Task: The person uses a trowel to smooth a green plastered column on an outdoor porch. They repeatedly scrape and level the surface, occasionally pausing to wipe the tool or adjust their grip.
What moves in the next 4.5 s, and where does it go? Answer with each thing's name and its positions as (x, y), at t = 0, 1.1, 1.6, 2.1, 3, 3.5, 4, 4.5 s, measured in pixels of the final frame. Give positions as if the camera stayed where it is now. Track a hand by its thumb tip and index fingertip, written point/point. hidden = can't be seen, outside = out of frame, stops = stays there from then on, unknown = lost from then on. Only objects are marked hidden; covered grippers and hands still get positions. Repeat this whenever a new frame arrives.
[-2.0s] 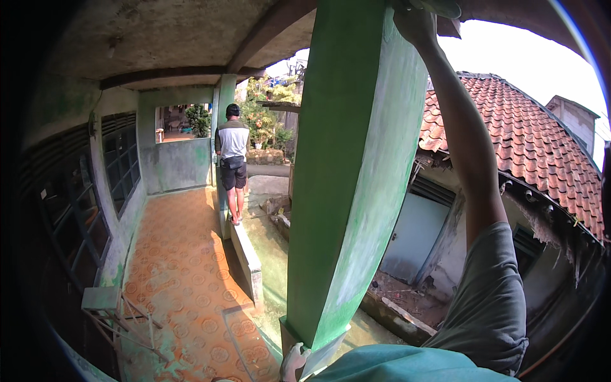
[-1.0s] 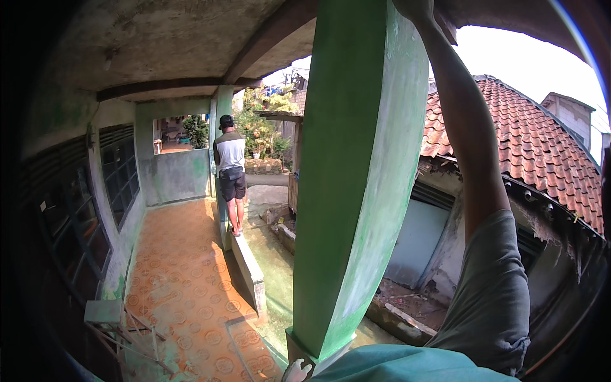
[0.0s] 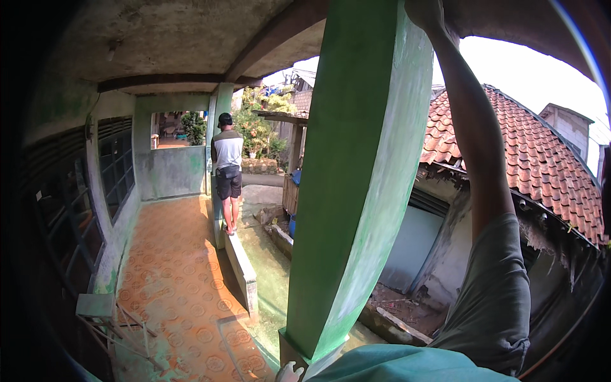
putty knife with grey and yellow handle: hidden (433, 27) (415, 235) (375, 333) hidden hidden (357, 375) (376, 373)
left hand: (302, 363)/(294, 356) (304, 364)/(295, 355) (308, 362)/(295, 350) (379, 162)/(382, 119) (391, 3)/outside (386, 29)/(371, 1) (378, 136)/(382, 99) (398, 120)/(408, 83)
right hand: outside (412, 7)/(409, 3) (362, 366)/(353, 361) (367, 338)/(361, 330) (361, 355)/(352, 350) (359, 368)/(350, 366) outside (378, 378)/(368, 377)

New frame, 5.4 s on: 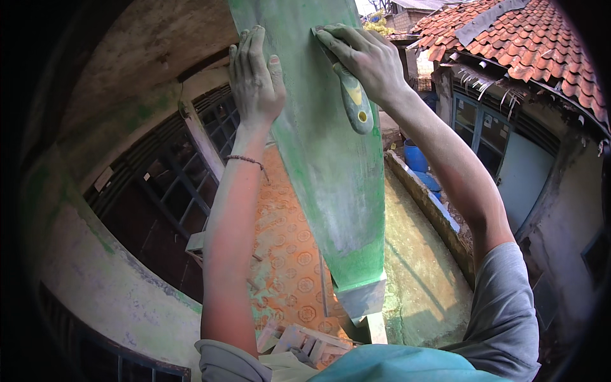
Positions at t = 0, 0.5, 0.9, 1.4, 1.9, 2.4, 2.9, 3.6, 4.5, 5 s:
putty knife with grey and yellow handle: (346, 81) (343, 155) (333, 64) (381, 330) (399, 299) (403, 314) (416, 300) (303, 92) (289, 16) (281, 35)
left hand: (277, 56)/(272, 28) (276, 60)/(275, 35) (289, 69)/(286, 37) (350, 145)/(350, 113) (365, 168)/(375, 139) (353, 247)/(374, 233) (284, 77)/(266, 44) (308, 171)/(291, 148) (316, 172)/(304, 148) (316, 173)/(303, 150)
right hand: (337, 60)/(320, 31) (337, 129)/(319, 96) (334, 49)/(328, 28) (380, 326)/(377, 318) (395, 290)/(392, 279) (398, 305)/(395, 297) (406, 292)/(405, 285) (293, 71)/(271, 48) (267, 11)/outside (264, 13)/(248, 5)

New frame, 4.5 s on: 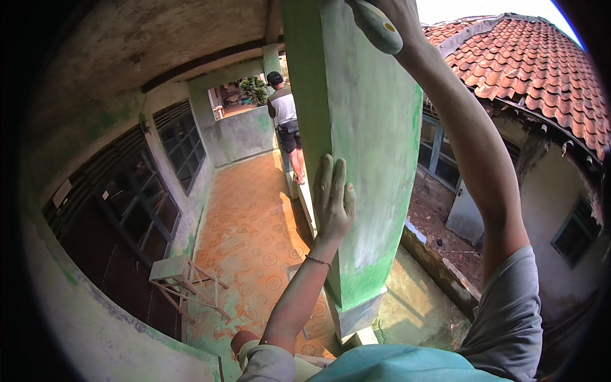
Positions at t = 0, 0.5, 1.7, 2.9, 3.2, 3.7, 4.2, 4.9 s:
putty knife with grey and yellow handle: (368, 17) (356, 33) (363, 5) outside outside outside outside outside
right hand: (346, 4)/outside (347, 5)/outside outside outside outside stops

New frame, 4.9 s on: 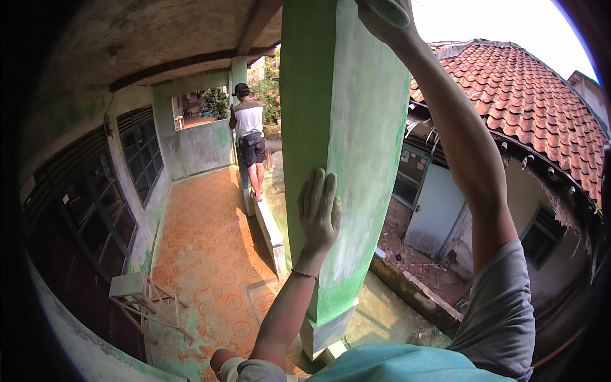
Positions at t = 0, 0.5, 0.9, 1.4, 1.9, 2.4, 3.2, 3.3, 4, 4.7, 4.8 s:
putty knife with grey and yellow handle: (384, 9) (385, 4) (386, 1) outside outside outside outside outside outside outside (402, 4)

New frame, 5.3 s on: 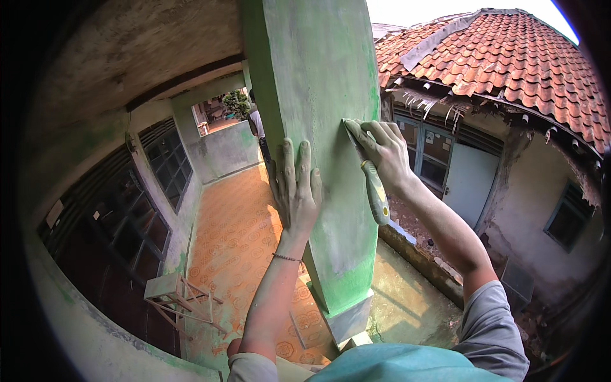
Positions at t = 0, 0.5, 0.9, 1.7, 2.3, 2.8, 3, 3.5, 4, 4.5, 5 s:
putty knife with grey and yellow handle: (368, 172) (320, 17) (329, 57) (336, 12) (350, 4) outside (365, 27) (374, 129) (372, 219) (404, 353) (430, 363)
left hand: (313, 171)/(304, 144) (310, 164)/(298, 137) (312, 166)/(300, 138) (312, 169)/(299, 143) (312, 169)/(300, 143) (309, 171)/(297, 145) (313, 170)/(301, 144) (312, 169)/(300, 142) (318, 188)/(307, 162) (323, 232)/(312, 210) (328, 312)/(326, 293)
right hand: (360, 149)/(351, 127) (310, 14)/(301, 2) (315, 39)/(305, 28) outside outside outside outside outside (355, 152)/(348, 131) (399, 353)/(398, 348) (418, 368)/(423, 370)

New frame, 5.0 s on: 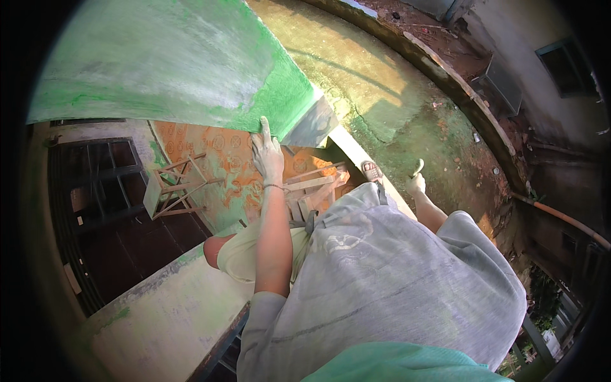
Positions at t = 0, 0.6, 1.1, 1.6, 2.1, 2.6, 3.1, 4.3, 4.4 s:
putty knife with grey and yellow handle: (417, 170) (396, 135) (407, 147) (345, 154) (286, 143) (186, 99) (202, 116) (138, 95) (124, 92)
left hand: (275, 139)/(260, 118) (317, 205)/(310, 203) (333, 201)/(328, 199) (325, 155)/(331, 148) (279, 137)/(284, 136) (179, 100)/(197, 100) (185, 107)/(203, 102) (107, 85)/(142, 79) (105, 88)/(138, 80)
right hand: (405, 176)/(411, 177) (389, 145)/(392, 145) (406, 157)/(411, 156) (336, 146)/(318, 138) (328, 132)/(309, 117) (403, 135)/(397, 128) (387, 135)/(381, 130) (373, 136)/(368, 132) (376, 136)/(371, 132)

